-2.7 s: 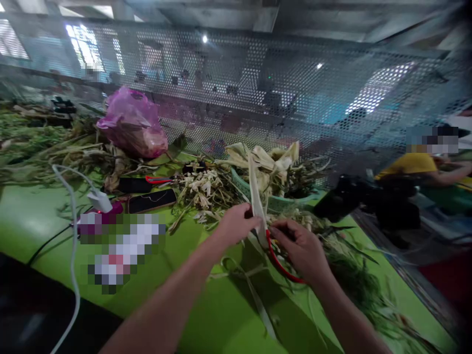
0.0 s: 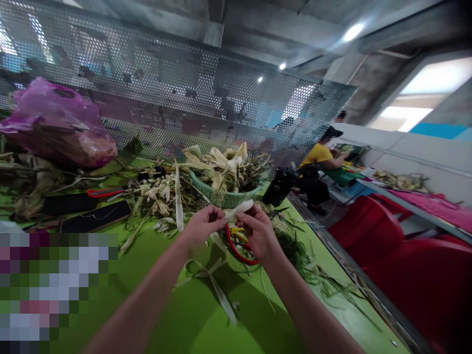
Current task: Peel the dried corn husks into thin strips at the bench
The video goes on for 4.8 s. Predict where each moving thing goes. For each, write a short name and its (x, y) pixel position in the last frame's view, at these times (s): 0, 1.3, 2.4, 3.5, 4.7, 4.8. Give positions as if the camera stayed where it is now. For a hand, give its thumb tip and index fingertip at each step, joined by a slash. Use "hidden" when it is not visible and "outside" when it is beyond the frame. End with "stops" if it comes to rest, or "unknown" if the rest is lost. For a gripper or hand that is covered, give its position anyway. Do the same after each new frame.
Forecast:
short pale corn husk piece: (237, 210) (239, 210) (242, 221) (213, 206) stops
left hand: (231, 220)/(221, 219) (234, 219)/(231, 223) (240, 232)/(236, 231) (226, 213)/(220, 215) (230, 220)/(225, 218) (228, 219)/(224, 217)
right hand: (238, 214)/(241, 209) (250, 207)/(253, 204) (247, 208)/(246, 216) (229, 226)/(224, 220) (227, 225)/(232, 217) (228, 226)/(229, 218)

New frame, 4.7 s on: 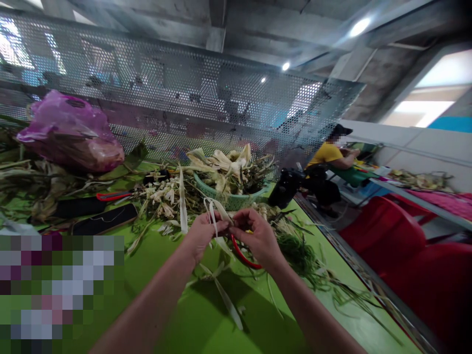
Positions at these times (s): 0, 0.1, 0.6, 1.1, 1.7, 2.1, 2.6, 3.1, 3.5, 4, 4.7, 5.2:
short pale corn husk piece: (219, 209) (219, 209) (222, 210) (221, 210) (228, 215) (222, 212) (224, 213) stops

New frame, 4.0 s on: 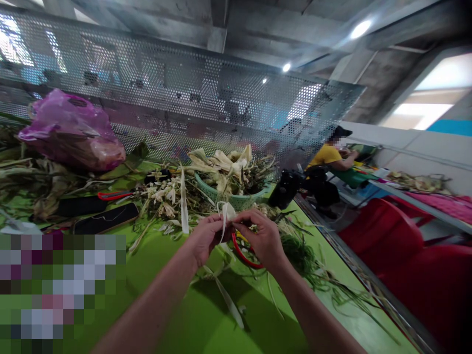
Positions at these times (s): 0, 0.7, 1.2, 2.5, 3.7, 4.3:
short pale corn husk piece: (228, 211) (229, 212) (226, 214) (231, 220) (228, 221) (237, 223)

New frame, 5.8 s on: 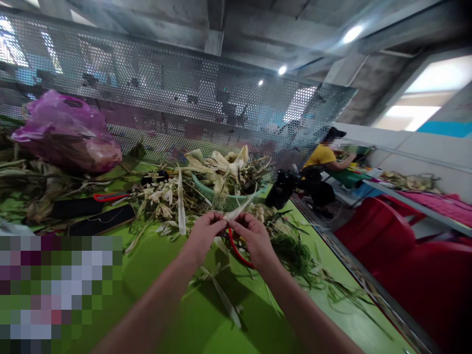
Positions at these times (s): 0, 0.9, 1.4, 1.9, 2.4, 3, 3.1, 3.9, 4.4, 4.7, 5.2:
red-handled scissors: (238, 249) (238, 249) (238, 249) (238, 249) (238, 249) (238, 249) (238, 249) (240, 246) (238, 242) (258, 250) (252, 247)
short pale corn husk piece: (233, 213) (223, 209) (225, 216) (227, 222) (233, 221) (230, 221) (228, 227) (222, 210) (216, 206) (214, 202) (215, 206)
left hand: (231, 221)/(227, 223) (224, 217)/(222, 220) (228, 220)/(225, 219) (232, 219)/(227, 223) (232, 220)/(227, 223) (230, 221)/(226, 223) (230, 221)/(226, 224) (221, 215)/(218, 217) (215, 211)/(212, 213) (211, 208)/(210, 210) (214, 211)/(211, 213)
right hand: (231, 220)/(232, 220) (231, 225)/(226, 223) (233, 221)/(234, 222) (231, 224)/(232, 216) (233, 220)/(234, 222) (230, 223)/(231, 222) (228, 225)/(231, 222) (243, 233)/(240, 228) (250, 248)/(242, 228) (250, 251)/(245, 234) (244, 249)/(235, 232)

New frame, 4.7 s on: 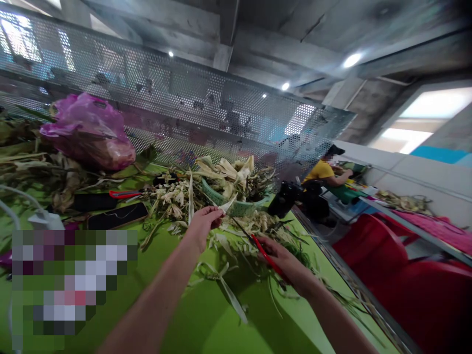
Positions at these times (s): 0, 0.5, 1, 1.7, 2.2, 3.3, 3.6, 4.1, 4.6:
red-handled scissors: (264, 254) (261, 250) (256, 250) (247, 247) (253, 255) stops
short pale corn husk piece: (226, 206) (228, 210) (229, 215) (226, 214) (230, 218) (249, 222) (255, 219) (244, 228) (255, 227)
thin curled corn husk strip: (227, 288) (227, 288) (227, 288) (227, 288) (227, 288) (227, 288) (227, 284) (233, 230) (243, 223)
left hand: (225, 211)/(222, 213) (227, 214)/(224, 216) (231, 219)/(227, 219) (230, 217)/(226, 217) (235, 221)/(231, 221) (227, 252)/(230, 250) (216, 271)/(216, 270) (231, 232)/(228, 226) (251, 227)/(250, 223)
right hand: (257, 254)/(251, 238) (255, 251)/(244, 235) (245, 249)/(241, 238) (257, 247)/(247, 232) (235, 221)/(232, 219) (253, 223)/(253, 225) (259, 222)/(258, 223) (253, 228)/(250, 229) (255, 225)/(254, 227)

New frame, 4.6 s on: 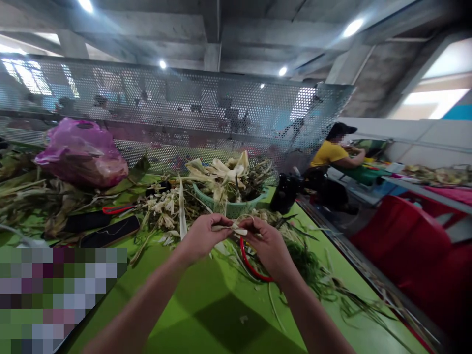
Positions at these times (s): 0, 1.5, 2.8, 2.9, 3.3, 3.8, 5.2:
short pale corn husk piece: (240, 231) (231, 232) (228, 235) (229, 236) (227, 233) stops
thin curled corn husk strip: (229, 228) (226, 236) (224, 238) (225, 238) (223, 236) stops
left hand: (235, 232)/(236, 227) (229, 233)/(229, 235) (230, 238)/(230, 239) (231, 238)/(231, 239) (226, 233)/(225, 233) (226, 233)/(225, 232) (229, 236)/(228, 237)
right hand: (239, 230)/(239, 231) (231, 236)/(234, 234) (230, 233)/(232, 232) stops

